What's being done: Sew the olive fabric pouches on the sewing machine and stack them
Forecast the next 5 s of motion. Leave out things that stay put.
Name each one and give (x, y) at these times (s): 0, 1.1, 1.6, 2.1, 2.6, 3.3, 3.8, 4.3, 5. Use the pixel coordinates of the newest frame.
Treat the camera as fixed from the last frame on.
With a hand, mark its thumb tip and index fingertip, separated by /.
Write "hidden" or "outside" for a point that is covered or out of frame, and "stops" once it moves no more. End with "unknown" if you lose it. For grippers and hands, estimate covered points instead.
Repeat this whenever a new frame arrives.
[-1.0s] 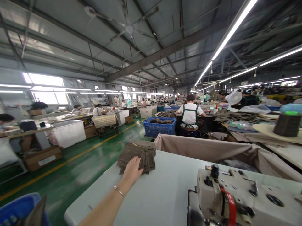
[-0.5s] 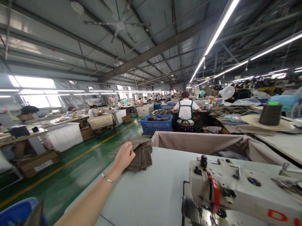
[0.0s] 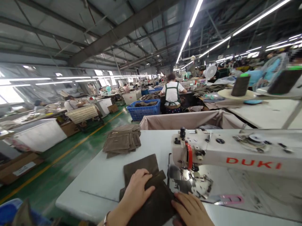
olive fabric pouch: (149, 191) (183, 222) (147, 220) (163, 181) (163, 181) (163, 180) (165, 180) (163, 178) (166, 172)
left hand: (153, 189)/(154, 181) (175, 201)/(172, 194) (168, 197)/(168, 197) (179, 169)/(180, 168) (180, 183)/(187, 179) (181, 187)/(185, 180) (181, 200)/(188, 192) (184, 197)/(191, 192) (182, 193)/(188, 193)
right hand: (182, 215)/(172, 202) (199, 213)/(199, 219) outside (188, 193)/(185, 194) (188, 199)/(182, 195) (190, 203)/(184, 198) (198, 189)/(195, 189) (195, 209)/(189, 210) (198, 204)/(190, 202)

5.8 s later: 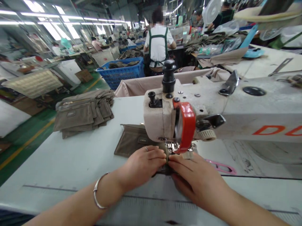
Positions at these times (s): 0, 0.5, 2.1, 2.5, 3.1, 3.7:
olive fabric pouch: (141, 143) (138, 132) hidden (151, 174) (153, 181) (151, 176)
left hand: (163, 164)/(169, 163) (163, 147)/(166, 148) unknown
right hand: (178, 174)/(168, 165) (176, 166)/(169, 155) unknown

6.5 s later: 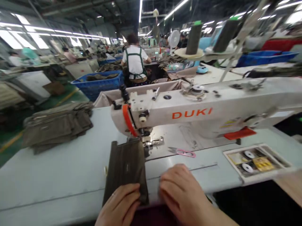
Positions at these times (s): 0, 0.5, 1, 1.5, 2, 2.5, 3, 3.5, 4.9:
olive fabric pouch: (126, 169) (127, 172) (127, 172) (126, 164) (126, 160) (126, 158) (126, 150) (123, 139) (119, 165)
left hand: (135, 200)/(140, 194) (140, 207)/(148, 201) (141, 210)/(150, 205) (140, 194)/(147, 196) (137, 187)/(146, 186) (140, 188)/(146, 190) (138, 173)/(145, 172) (138, 154)/(144, 154) (141, 181)/(144, 163)
right hand: (163, 185)/(159, 184) (152, 208)/(148, 211) (154, 208)/(146, 206) (150, 190)/(143, 193) (149, 189)/(144, 190) (150, 186)/(144, 187) (148, 174)/(141, 173) (148, 158)/(142, 155) (151, 158)/(144, 159)

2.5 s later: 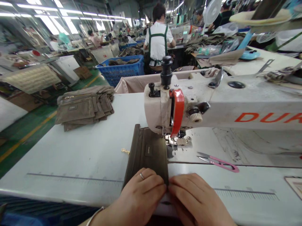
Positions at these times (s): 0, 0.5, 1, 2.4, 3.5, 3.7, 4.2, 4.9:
olive fabric pouch: (148, 154) (148, 144) (145, 131) (139, 159) (140, 150) (140, 142) (139, 129) (138, 136)
left hand: (165, 194)/(170, 196) (161, 174)/(169, 175) (160, 152)/(167, 153) (162, 182)/(167, 163) (164, 171)/(169, 163) (163, 163)/(168, 156) (158, 149)/(161, 145) (164, 149)/(167, 150)
right hand: (176, 195)/(167, 192) (173, 179)/(164, 175) (172, 158)/(164, 153) (176, 159)/(167, 158) (176, 159)/(164, 154) (176, 157)/(165, 149) (179, 150)/(173, 146) (171, 152)/(168, 154)

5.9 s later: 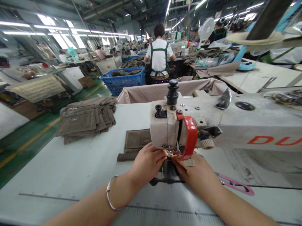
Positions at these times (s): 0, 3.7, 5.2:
olive fabric pouch: (77, 122) (95, 189) hidden
left hand: (166, 155)/(169, 157) (113, 181)/(118, 165) outside/(136, 223)
right hand: (178, 159)/(172, 160) (166, 190)/(156, 181) outside

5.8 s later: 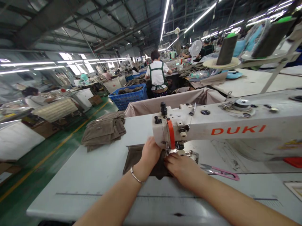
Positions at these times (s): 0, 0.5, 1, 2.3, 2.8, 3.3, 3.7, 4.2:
olive fabric pouch: (144, 161) (147, 165) (147, 163) (150, 162) (150, 162) (149, 162) (149, 153) (150, 153)
left hand: (163, 146)/(164, 145) (167, 164)/(172, 157) (166, 163)/(171, 157) (163, 179)/(174, 170) (163, 175)/(172, 167) (168, 176)/(177, 172) (169, 167)/(175, 163) (166, 170)/(173, 170)
right hand: (171, 170)/(167, 171) (177, 175)/(169, 172) (175, 178)/(167, 172) (183, 159)/(182, 158) (183, 178)/(176, 178) (180, 186)/(175, 187) (180, 184)/(173, 184) (184, 177)/(180, 180)

